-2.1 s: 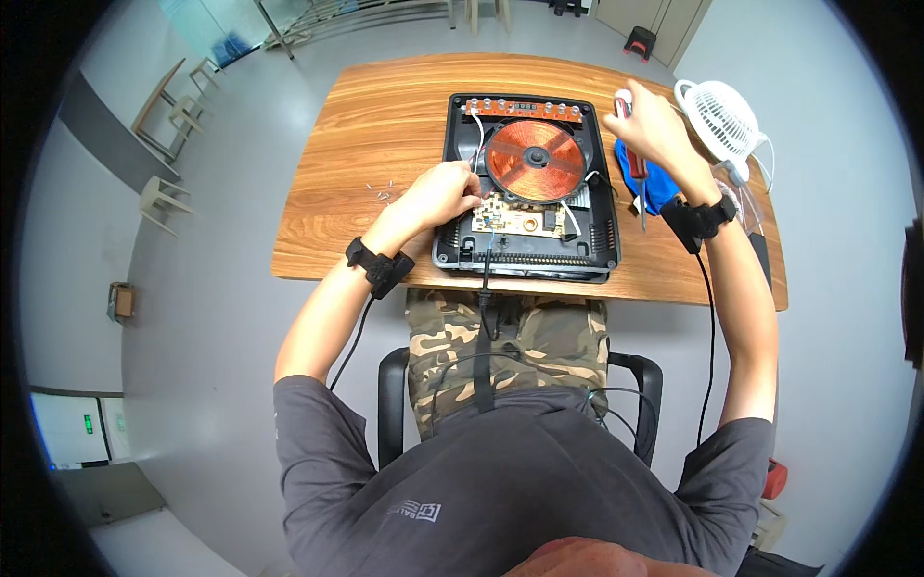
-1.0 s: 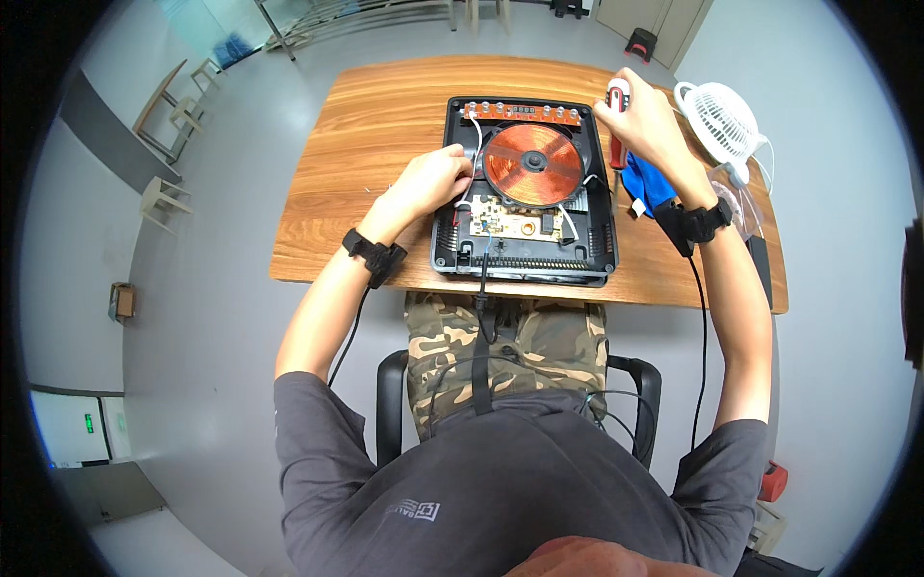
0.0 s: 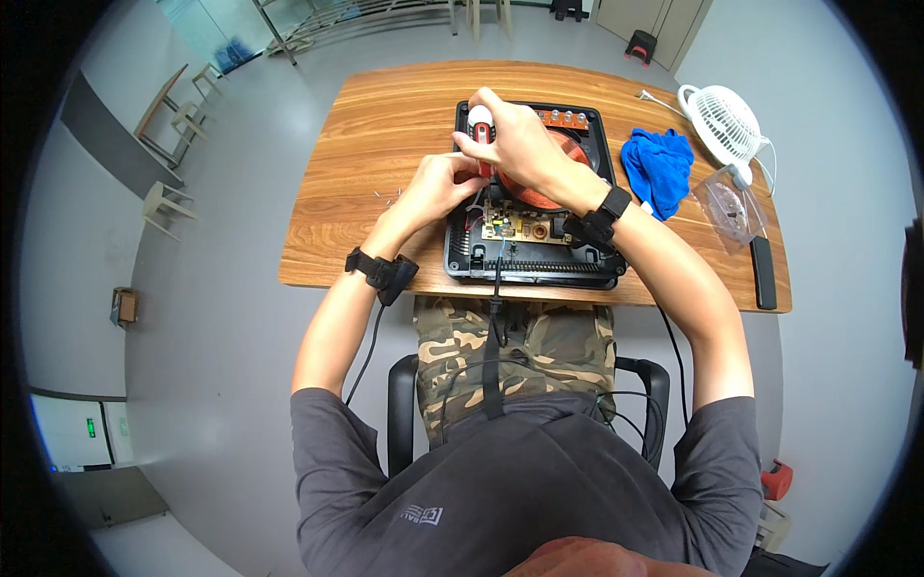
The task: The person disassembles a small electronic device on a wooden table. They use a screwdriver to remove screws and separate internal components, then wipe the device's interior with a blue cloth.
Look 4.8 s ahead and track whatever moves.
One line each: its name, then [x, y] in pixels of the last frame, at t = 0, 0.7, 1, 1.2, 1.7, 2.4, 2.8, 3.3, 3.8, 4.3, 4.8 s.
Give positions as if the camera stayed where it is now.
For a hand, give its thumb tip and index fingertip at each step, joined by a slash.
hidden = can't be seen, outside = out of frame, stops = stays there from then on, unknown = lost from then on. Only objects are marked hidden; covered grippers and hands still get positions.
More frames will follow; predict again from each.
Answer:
screwdriver with stars-and-stripes handle: [482, 144] [484, 150] [485, 149] [486, 150] [485, 151] [484, 153] [473, 152] hidden hidden hidden [454, 131]
right hand: [457, 138]/[477, 114] [459, 144]/[477, 116] [461, 143]/[480, 115] [463, 143]/[482, 119] [461, 147]/[484, 126] [468, 154]/[492, 129] [467, 150]/[472, 128] [467, 145]/[475, 126] [472, 145]/[487, 134] [458, 149]/[474, 140] [457, 138]/[477, 132]

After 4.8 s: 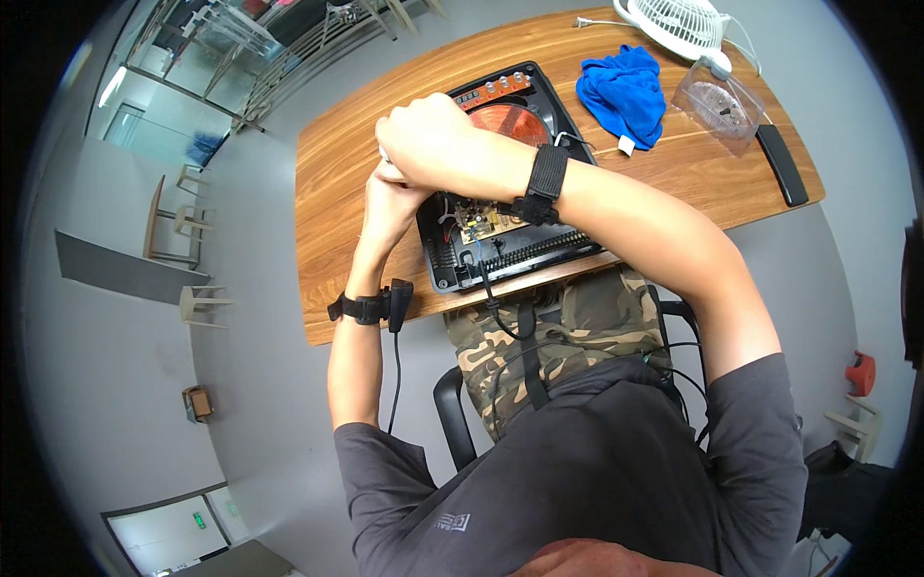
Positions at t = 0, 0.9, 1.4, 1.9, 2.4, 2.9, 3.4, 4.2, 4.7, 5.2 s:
screwdriver with stars-and-stripes handle: [387, 156] [406, 160] [409, 151] [407, 156] [413, 159] [415, 154] [410, 146] [397, 155] [413, 157] [421, 180]
left hand: [434, 177]/[427, 168] [444, 192]/[439, 183] [441, 188]/[431, 171] [438, 190]/[433, 181] [447, 187]/[435, 178] [452, 190]/[434, 180] [445, 203]/[438, 197] [371, 232]/[370, 227] [373, 231]/[372, 224] [426, 220]/[428, 204]
right hand: [388, 163]/[406, 147] [401, 173]/[414, 143] [398, 168]/[408, 129] [391, 177]/[408, 131] [405, 168]/[408, 131] [402, 163]/[418, 130] [388, 139]/[416, 110] [377, 153]/[408, 125] [389, 156]/[423, 128] [395, 191]/[414, 153]

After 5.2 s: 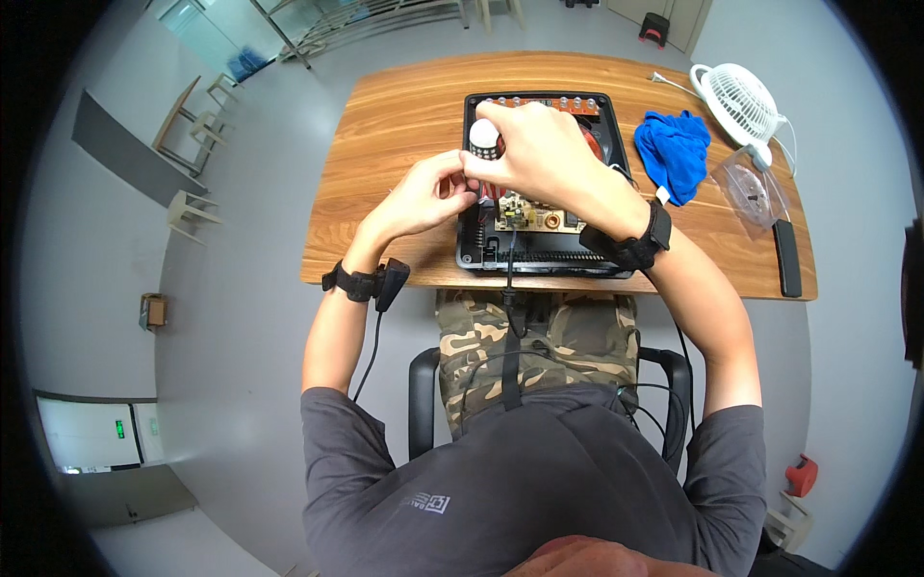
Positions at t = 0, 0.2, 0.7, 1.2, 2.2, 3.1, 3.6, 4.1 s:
screwdriver with stars-and-stripes handle: [485, 157] [482, 165] [478, 170] [479, 167] [481, 163] [462, 166] stops
left hand: [471, 196]/[477, 182] [484, 205]/[491, 186] [481, 208]/[487, 191] [482, 208]/[485, 189] [499, 205]/[483, 192] [494, 205]/[490, 190] [490, 194]/[486, 182] [499, 199]/[491, 177]
right hand: [466, 156]/[492, 130] [466, 172]/[487, 146] [465, 174]/[480, 149] [466, 174]/[484, 148] [470, 173]/[491, 145] [461, 174]/[474, 155] [466, 167]/[474, 150] [463, 168]/[479, 149]

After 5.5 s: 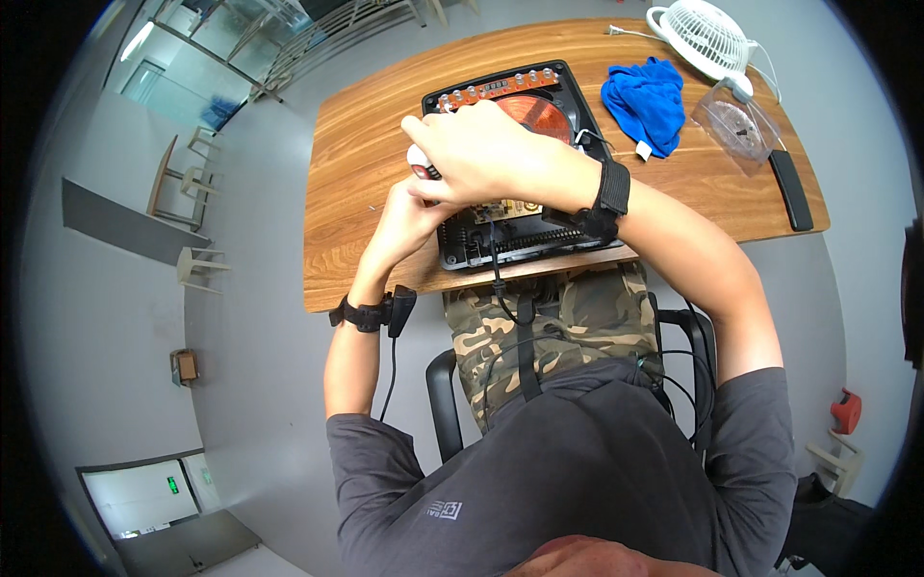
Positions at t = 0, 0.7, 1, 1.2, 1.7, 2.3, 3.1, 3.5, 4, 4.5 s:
screwdriver with stars-and-stripes handle: [426, 169] [431, 163] [430, 163] [429, 166] [428, 163] [430, 144] [630, 87] [641, 143] [639, 152] [633, 159]
left hand: [466, 202]/[458, 189] [463, 198]/[453, 185] [459, 199]/[453, 191] [466, 197]/[455, 191] [459, 200]/[445, 182] [464, 212]/[453, 206] [380, 221]/[372, 221] [384, 232]/[373, 233] [390, 231]/[378, 228] [386, 239]/[369, 241]
right hand: [423, 177]/[434, 144] [427, 174]/[442, 138] [427, 173]/[435, 139] [429, 176]/[439, 139] [422, 176]/[432, 144] [410, 148]/[430, 117] [609, 66]/[631, 68] [621, 129]/[649, 123] [621, 139]/[643, 136] [613, 145]/[637, 138]

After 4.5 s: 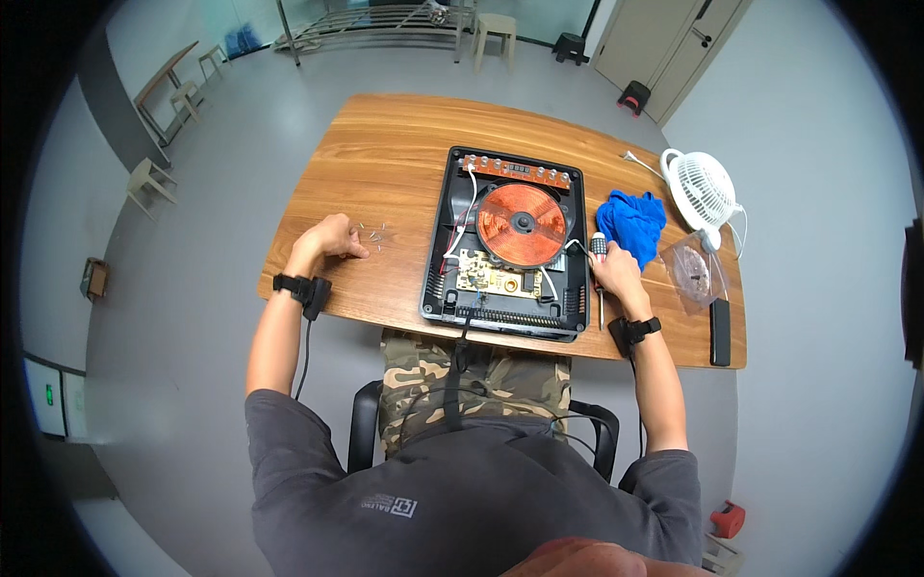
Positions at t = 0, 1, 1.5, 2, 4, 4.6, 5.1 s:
left hand: [363, 257]/[347, 251] [454, 258]/[455, 248] [455, 263]/[451, 257] [454, 263]/[450, 259] [457, 261]/[454, 258] [448, 271]/[454, 259] [456, 271]/[451, 268]
right hand: [588, 253]/[609, 254] [587, 240]/[605, 234] [478, 271]/[481, 255] [472, 282]/[475, 258] stops

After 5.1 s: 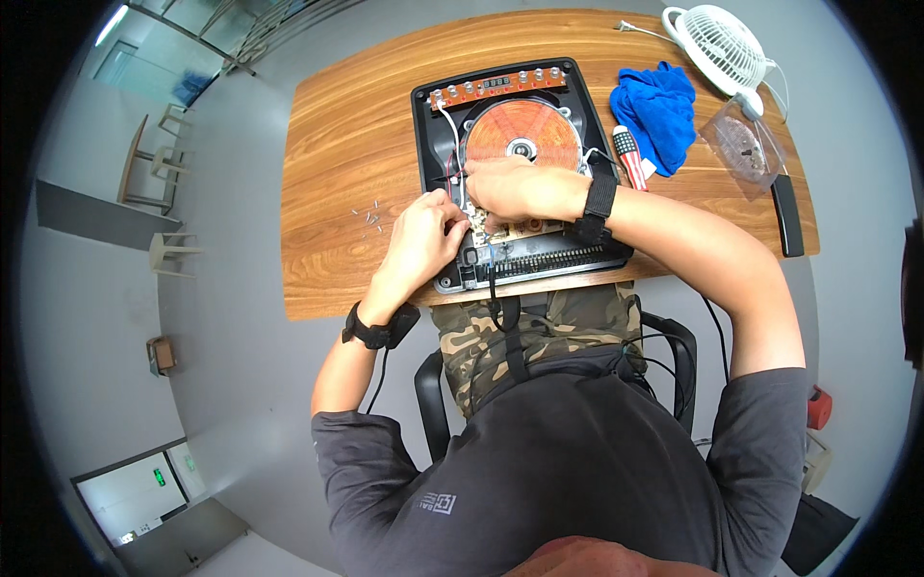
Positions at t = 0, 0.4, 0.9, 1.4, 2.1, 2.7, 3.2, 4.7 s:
round copper induction coil: [521, 149] [521, 149] [521, 149] [521, 149] [521, 149] [524, 148] [525, 148] [354, 161]
yellow main circuit board: [517, 226] [517, 226] [517, 226] [517, 226] [517, 226] [531, 217] [533, 218] [360, 249]
left hand: [466, 225]/[460, 223] [465, 225]/[461, 222] [465, 227]/[462, 224] [469, 221]/[465, 218] [472, 247]/[475, 216] [485, 240]/[495, 214] [492, 236]/[499, 212] [335, 268]/[331, 250]
right hand: [488, 222]/[481, 199] [491, 222]/[483, 201] [489, 224]/[481, 203] [490, 222]/[480, 201] [490, 221]/[482, 197] [526, 126]/[525, 98] [521, 101]/[531, 101] [340, 99]/[353, 108]

